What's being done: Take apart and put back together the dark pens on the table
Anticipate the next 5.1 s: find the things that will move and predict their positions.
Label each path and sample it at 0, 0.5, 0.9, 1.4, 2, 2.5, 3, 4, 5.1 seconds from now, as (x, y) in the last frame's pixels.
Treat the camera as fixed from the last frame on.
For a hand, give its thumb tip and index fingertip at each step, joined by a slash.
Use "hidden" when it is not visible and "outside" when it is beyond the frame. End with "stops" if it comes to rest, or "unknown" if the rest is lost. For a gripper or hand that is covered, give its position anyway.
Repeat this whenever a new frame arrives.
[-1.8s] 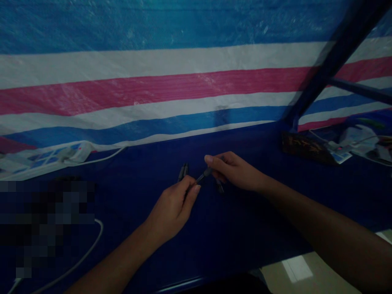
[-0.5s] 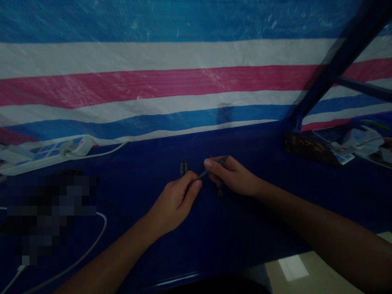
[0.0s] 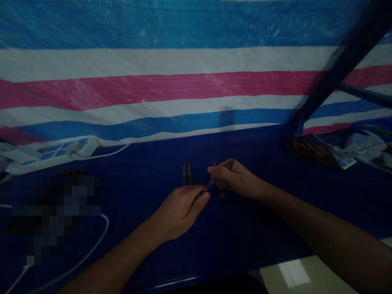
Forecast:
dark pen with grey grip: (209, 185) (199, 175) (198, 170) (199, 170) (200, 170) (201, 166) (203, 163) (201, 172) (199, 173)
left hand: (207, 190)/(199, 207) (197, 183)/(199, 188) (194, 176)/(192, 180) (194, 176)/(191, 179) (193, 175)/(193, 177) (195, 175)/(198, 169) (194, 178)/(199, 165) (194, 181)/(200, 174) (193, 178)/(199, 174)
right hand: (204, 170)/(228, 182) (207, 167)/(209, 167) (209, 162)/(209, 161) (208, 168)/(208, 162) (206, 165)/(209, 159) (208, 158)/(212, 151) (213, 151)/(216, 143) (209, 171)/(214, 165) (209, 170)/(213, 169)

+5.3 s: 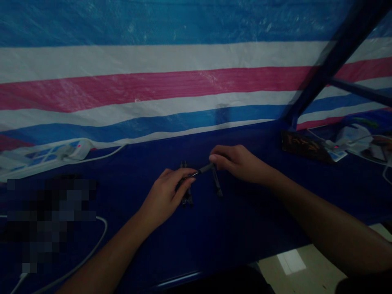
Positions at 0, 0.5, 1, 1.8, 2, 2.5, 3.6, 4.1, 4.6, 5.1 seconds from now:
dark pen with grey grip: (197, 173) (194, 174) (193, 172) (209, 181) (211, 183) (211, 186) (213, 189) (212, 184) (216, 178) (216, 180)
dark pen with grey grip: (189, 192) (189, 192) (189, 192) (189, 192) (189, 192) (189, 192) (189, 192) (189, 192) (189, 192) (187, 176)
left hand: (191, 178)/(196, 173) (190, 178)/(195, 173) (190, 177)/(193, 171) (215, 213)/(215, 202) (219, 216)/(215, 207) (221, 222)/(215, 210) (217, 221)/(221, 207) (220, 215)/(220, 206) (215, 199)/(210, 176) (192, 182)/(189, 176)
right hand: (207, 159)/(212, 165) (207, 168)/(211, 168) (207, 165)/(222, 175) (208, 151)/(213, 164) (207, 154)/(213, 166) (206, 156)/(213, 168) (206, 155)/(214, 167) (207, 156)/(214, 168) (210, 151)/(214, 159) (208, 164)/(213, 157)

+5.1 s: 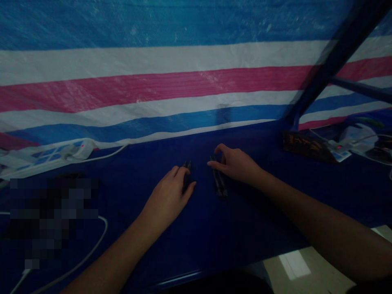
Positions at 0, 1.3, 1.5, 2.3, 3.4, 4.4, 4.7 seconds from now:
dark pen with grey grip: (187, 176) (202, 177) (204, 176) (196, 169) (195, 168) (195, 165) (195, 165)
left hand: (193, 182)/(190, 176) (198, 182)/(201, 183) (200, 181)/(204, 189) (190, 173)/(194, 182) (188, 174)/(193, 177) stops
right hand: (209, 164)/(214, 156) (201, 159)/(221, 174) (201, 162)/(221, 178) (203, 168)/(206, 166) (204, 166)/(207, 163) (207, 152)/(209, 149) (211, 144)/(212, 142)

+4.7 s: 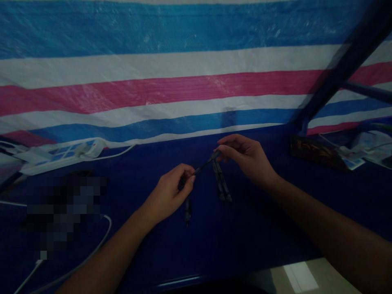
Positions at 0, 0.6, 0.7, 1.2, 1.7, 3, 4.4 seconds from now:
dark pen with grey grip: (200, 167) (200, 171) (200, 168) (203, 173) (199, 170) (211, 183) (215, 187)
left hand: (194, 177)/(195, 177) (196, 177)/(199, 174) (195, 175)/(198, 174) (197, 178)/(201, 176) (194, 175)/(199, 174) (214, 207)/(222, 188) (218, 216)/(225, 206)
right hand: (217, 147)/(218, 145) (211, 161)/(216, 160) (212, 167)/(212, 155) (212, 157)/(222, 169) (211, 170)/(213, 161) (213, 156)/(222, 169) (211, 162)/(218, 173)

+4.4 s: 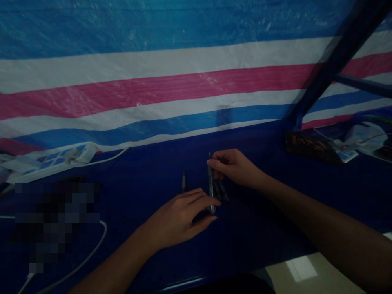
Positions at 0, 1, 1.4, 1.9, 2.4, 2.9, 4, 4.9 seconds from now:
dark pen with grey grip: (211, 187) (211, 181) (211, 178) (219, 171) (226, 181) (228, 190) stops
dark pen with grey grip: (184, 183) (184, 183) (184, 183) (184, 193) (183, 200) (196, 194) (200, 178) (198, 174)
left hand: (215, 216)/(221, 206) (214, 209)/(218, 206) (213, 204)/(218, 201) (217, 211)/(219, 185) (189, 183)/(181, 183) (195, 185)/(193, 189) (199, 185)/(201, 177) (192, 179)/(197, 184)
right hand: (206, 162)/(214, 173) (208, 158)/(215, 169) (210, 155)/(216, 165) (217, 145)/(222, 156) (217, 163)/(226, 169) (205, 171)/(217, 176) (205, 157)/(225, 173) (205, 174)/(207, 166)

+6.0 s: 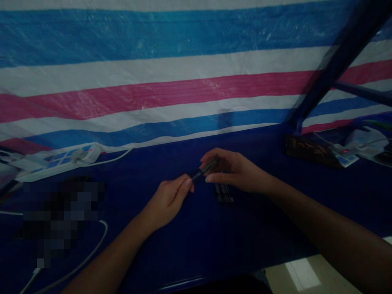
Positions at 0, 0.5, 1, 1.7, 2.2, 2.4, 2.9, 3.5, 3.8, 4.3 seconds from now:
dark pen with grey grip: (198, 175) (200, 176) (198, 170) (200, 176) (198, 176) (197, 175) (196, 173) (195, 174) (195, 175) (207, 187)
left hand: (191, 180)/(192, 193) (194, 180)/(196, 189) (194, 179)/(195, 182) (197, 184)/(201, 186) (194, 180)/(197, 180) (194, 180)/(196, 180) (192, 179)/(194, 180) (191, 178)/(194, 182) (192, 182)/(193, 179) (207, 214)/(216, 204)
right hand: (206, 181)/(203, 166) (210, 174)/(209, 172) (208, 162)/(215, 155) (203, 173)/(210, 170) (205, 164)/(216, 178) (205, 172)/(207, 166) (208, 160)/(216, 174) (208, 167)/(214, 168) (207, 160)/(224, 176) (210, 159)/(218, 171)

